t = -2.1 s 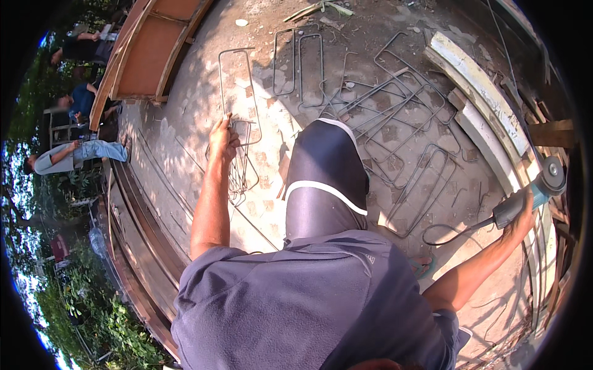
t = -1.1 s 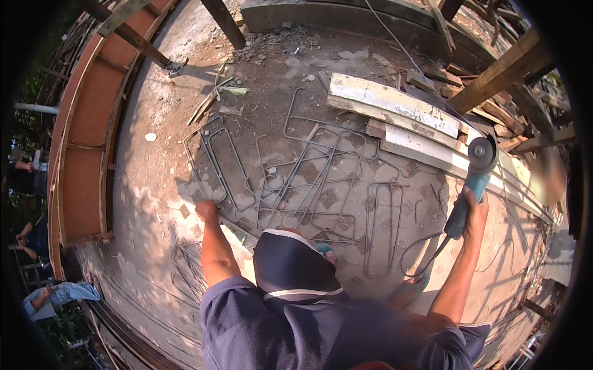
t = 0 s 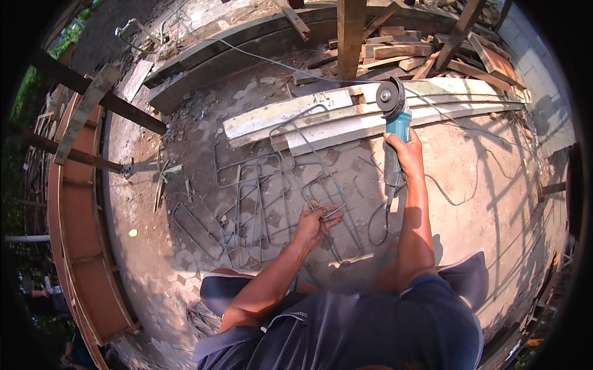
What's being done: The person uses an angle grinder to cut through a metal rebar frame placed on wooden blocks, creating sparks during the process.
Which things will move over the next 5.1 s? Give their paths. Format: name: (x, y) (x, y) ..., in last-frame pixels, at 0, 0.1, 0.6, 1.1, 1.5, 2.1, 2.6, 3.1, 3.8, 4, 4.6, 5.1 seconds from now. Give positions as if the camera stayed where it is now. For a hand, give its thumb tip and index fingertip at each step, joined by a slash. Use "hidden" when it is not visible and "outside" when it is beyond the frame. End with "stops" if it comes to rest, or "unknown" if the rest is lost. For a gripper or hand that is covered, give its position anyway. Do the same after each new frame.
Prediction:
teal angle grinder: (397, 129) (399, 132) (382, 140) (342, 121) (329, 116) (331, 114) (330, 113) stops
rectangular rebar frame: (309, 166) (312, 164) (316, 160) (317, 159) stops
left hand: (324, 209)/(319, 204) (334, 208)/(329, 206) (354, 202)/(338, 197) (360, 199)/(341, 196) (363, 199)/(343, 197) (364, 199)/(339, 196) stops
right hand: (386, 134)/(391, 131) (391, 136)/(395, 132) (375, 146)/(385, 135) (344, 135)/(354, 118) (331, 129)/(340, 113) (333, 127)/(341, 108) (332, 126)/(341, 106) stops

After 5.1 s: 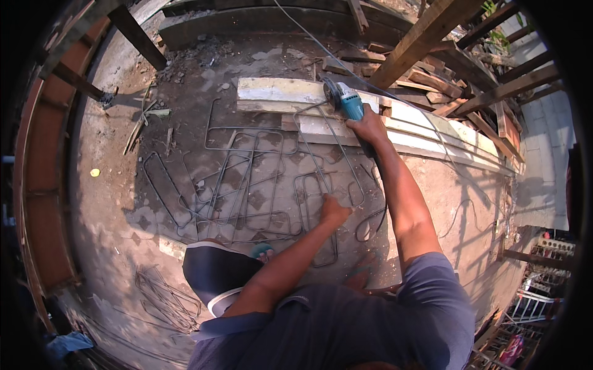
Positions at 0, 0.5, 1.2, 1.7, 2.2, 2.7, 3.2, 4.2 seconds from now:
teal angle grinder: (352, 109) (382, 130) (436, 150) (429, 143) (413, 144) (405, 145) (412, 161) (405, 155)
rectangular rebar frame: (330, 155) (319, 160) (335, 199) (326, 159) (131, 232) hidden hidden hidden
rectangular rebar frame: (167, 190) (167, 190) (167, 190) (167, 190) (167, 190) (167, 190) (163, 192) (247, 108)
left hand: (353, 209)/(326, 197) (327, 189)/(322, 195) (319, 220)/(308, 229) (313, 182)/(313, 203) (124, 257)/(127, 253) (168, 252)/(166, 254) (188, 221)/(183, 216) (232, 120)/(236, 114)
right hand: (350, 124)/(364, 109) (374, 140)/(386, 129) (429, 148)/(432, 149) (422, 147)/(426, 145) (404, 146)/(412, 142) (401, 150)/(405, 144) (403, 164)/(411, 159) (396, 162)/(401, 157)

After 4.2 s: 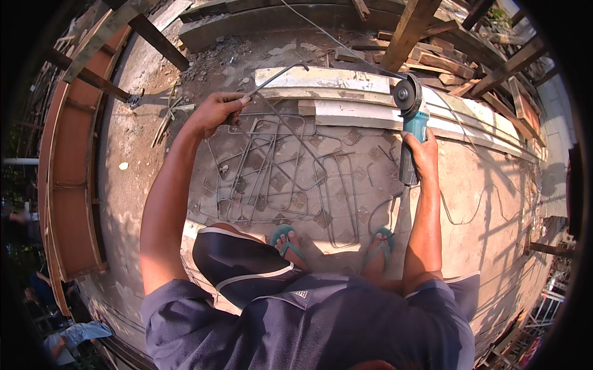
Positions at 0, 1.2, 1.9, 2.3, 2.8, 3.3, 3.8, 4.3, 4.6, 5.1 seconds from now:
teal angle grinder: (413, 127) (404, 140) (396, 134) (372, 104) (358, 92) stops
rectangular rebar frame: (258, 92) (337, 128) (336, 133) (340, 133) (340, 134) stops
left hand: (244, 103)/(248, 99) (334, 146)/(334, 141) (333, 158)/(344, 159) (337, 158)/(347, 167) (340, 159)/(350, 169) (342, 158)/(353, 169) stops
right hand: (404, 133)/(410, 130) (396, 144)/(401, 142) (388, 142)/(398, 134) (369, 117)/(380, 106) (356, 104)/(369, 92) (358, 105)/(369, 91) stops

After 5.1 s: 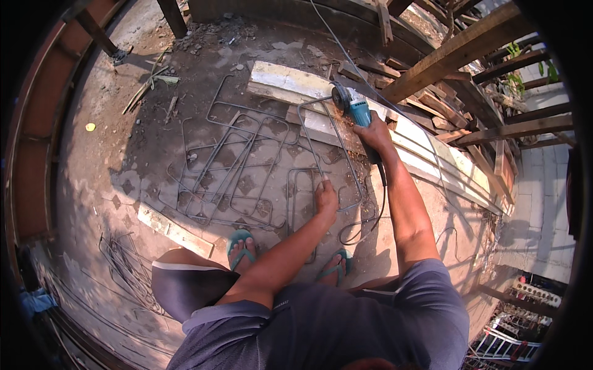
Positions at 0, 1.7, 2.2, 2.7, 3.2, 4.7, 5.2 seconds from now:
teal angle grinder: (359, 115) (370, 125) (438, 138) (416, 146) (385, 134) (357, 118) (355, 114)
rectangular rebar frame: (330, 154) (316, 147) (293, 149) (294, 152) (320, 153) (327, 159) (326, 157)
left hand: (324, 175)/(331, 187) (309, 174)/(315, 183) (285, 176)/(280, 182) (289, 176)/(292, 196) (307, 174)/(314, 189) (319, 180)/(327, 195) (317, 178)/(324, 193)
right hand: (355, 128)/(368, 115) (365, 138)/(378, 126) (430, 142)/(435, 136) (410, 154)/(417, 146) (380, 146)/(390, 136) (354, 131)/(368, 120) (351, 129)/(365, 118)

